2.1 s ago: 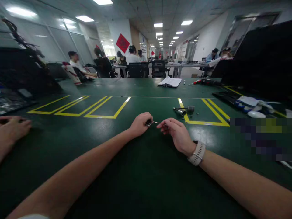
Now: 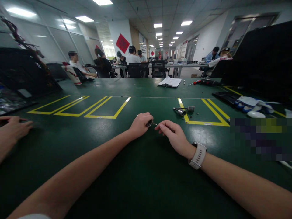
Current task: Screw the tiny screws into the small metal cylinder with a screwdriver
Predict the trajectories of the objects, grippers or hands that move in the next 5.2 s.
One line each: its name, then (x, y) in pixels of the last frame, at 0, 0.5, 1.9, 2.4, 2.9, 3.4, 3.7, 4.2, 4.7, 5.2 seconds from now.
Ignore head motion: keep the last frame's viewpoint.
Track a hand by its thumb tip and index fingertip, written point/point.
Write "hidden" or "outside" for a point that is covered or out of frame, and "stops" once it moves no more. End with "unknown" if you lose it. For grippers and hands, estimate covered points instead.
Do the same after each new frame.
small metal cylinder: (149, 123) (148, 123) (148, 121) (148, 119) (148, 116) (147, 118) (149, 122) stops
left hand: (149, 122)/(151, 124) (153, 122)/(150, 124) (152, 121)/(150, 122) (151, 121)/(150, 119) (148, 119)/(150, 116) (153, 121)/(149, 117) (154, 122)/(150, 123) stops
right hand: (160, 125)/(156, 130) (166, 121)/(162, 123) (166, 122)/(163, 127) (167, 123)/(164, 128) (167, 123)/(165, 129) (165, 123)/(161, 127) (161, 125)/(158, 129) (165, 121)/(162, 124) (162, 124)/(159, 128) (164, 122)/(160, 126)

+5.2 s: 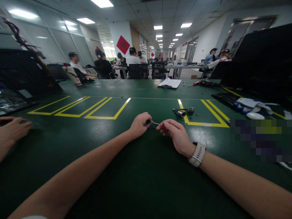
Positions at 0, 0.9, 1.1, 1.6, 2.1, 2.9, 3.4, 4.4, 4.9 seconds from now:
small metal cylinder: (148, 123) (148, 123) (149, 124) (149, 124) (147, 122) (157, 170) outside (148, 154) (151, 162)
purple-handled screwdriver: (162, 126) (162, 126) (163, 126) (164, 127) (170, 123) (171, 122) (172, 121) (183, 166) (193, 211)
left hand: (152, 121)/(150, 124) (151, 121)/(149, 124) (150, 122)/(150, 125) (150, 122)/(150, 124) (155, 125)/(154, 121) (168, 193)/(167, 159) outside/(175, 204) (146, 159)/(153, 147) (153, 167)/(157, 153)
right hand: (164, 123)/(160, 127) (164, 123)/(161, 127) (164, 123)/(161, 127) (166, 123)/(164, 127) (171, 120)/(169, 123) (172, 119)/(171, 121) (167, 119)/(169, 121) (172, 162)/(180, 177) (180, 207)/(181, 214)

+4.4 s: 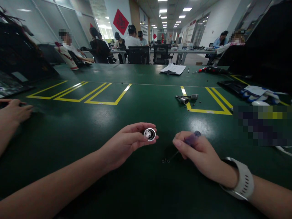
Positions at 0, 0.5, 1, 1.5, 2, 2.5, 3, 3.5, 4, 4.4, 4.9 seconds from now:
small metal cylinder: (150, 134) (153, 141) (153, 141) (153, 140) (153, 141) (153, 146) (152, 144) (152, 143) (153, 144) (153, 145) (153, 143)
purple-handled screwdriver: (185, 145) (194, 182) (183, 147) (182, 161) (185, 182) (180, 181) (196, 158) (186, 143) (189, 144) (188, 144) (190, 149)
tiny black screw: hidden (161, 155) (158, 155) hidden hidden hidden hidden (168, 160) (174, 164) (174, 165) (166, 160)
left hand: (148, 138)/(154, 128) (155, 146)/(158, 134) (155, 146)/(158, 134) (156, 147)/(159, 135) (156, 146)/(158, 135) (157, 146)/(159, 141) (157, 142)/(159, 139) (157, 143)/(159, 137) (158, 144)/(159, 139) (158, 145)/(160, 139) (157, 147)/(156, 136)
right hand: (174, 141)/(181, 154) (181, 178)/(182, 183) (174, 144)/(178, 156) (170, 160)/(177, 169) (170, 185)/(172, 182) (163, 183)/(168, 184) (184, 152)/(185, 166) (177, 135)/(181, 148) (178, 138)/(186, 152) (176, 136)/(184, 150) (183, 145)/(186, 158)

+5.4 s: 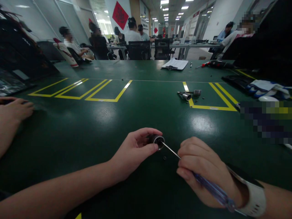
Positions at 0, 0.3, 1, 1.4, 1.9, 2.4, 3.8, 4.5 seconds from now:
small metal cylinder: (158, 142) (157, 145) (152, 137) (158, 136) (155, 133) (160, 145) (150, 108) (152, 107)
purple-handled screwdriver: (194, 173) (190, 182) (188, 144) (185, 141) (197, 185) (191, 182) (182, 119) (170, 112)
left hand: (161, 147)/(163, 135) (162, 147)/(165, 138) (157, 141)/(157, 129) (163, 144)/(159, 129) (159, 135)/(156, 126) (162, 146)/(166, 136) (154, 115)/(151, 107) (155, 108)/(153, 109)
right hand: (180, 170)/(177, 174) (175, 177)/(175, 182) (181, 136)/(184, 149) (177, 133)/(182, 145) (181, 182)/(183, 188) (176, 178)/(177, 178) (174, 119)/(173, 122) (166, 110)/(162, 113)

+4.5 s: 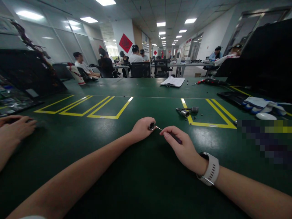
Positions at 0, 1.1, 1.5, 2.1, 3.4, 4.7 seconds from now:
small metal cylinder: (152, 127) (155, 129) (154, 131) stops
left hand: (155, 127)/(153, 128) (158, 128)/(156, 131) stops
right hand: (165, 134)/(161, 136) (167, 134)/(163, 137) (171, 130)/(169, 134) (167, 137)/(165, 142) (172, 130)/(171, 134) (166, 137)/(164, 142)

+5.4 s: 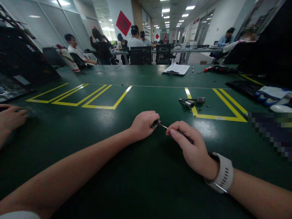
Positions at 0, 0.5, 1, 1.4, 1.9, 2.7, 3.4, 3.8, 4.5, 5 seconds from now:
small metal cylinder: (155, 124) (154, 124) (154, 124) (155, 124) (155, 124) (154, 121) (153, 117) (157, 123) (155, 123) (154, 125)
purple-handled screwdriver: (175, 132) (174, 127) (175, 128) (176, 126) (176, 127) (179, 130) (175, 127) (176, 134) (174, 126) (174, 125)
left hand: (159, 122)/(156, 125) (160, 123)/(156, 125) (160, 122)/(156, 125) (159, 122)/(156, 125) (159, 123)/(157, 125) (159, 122)/(156, 122) (159, 121)/(156, 118) (157, 123)/(158, 124) stops
right hand: (171, 130)/(167, 135) (176, 123)/(175, 127) (178, 124)/(174, 129) (177, 122)/(174, 127) (180, 124)/(177, 129) (180, 126)/(179, 133) (177, 126)/(173, 132) (170, 131)/(166, 138) (178, 121)/(176, 125) (177, 122)/(174, 127)

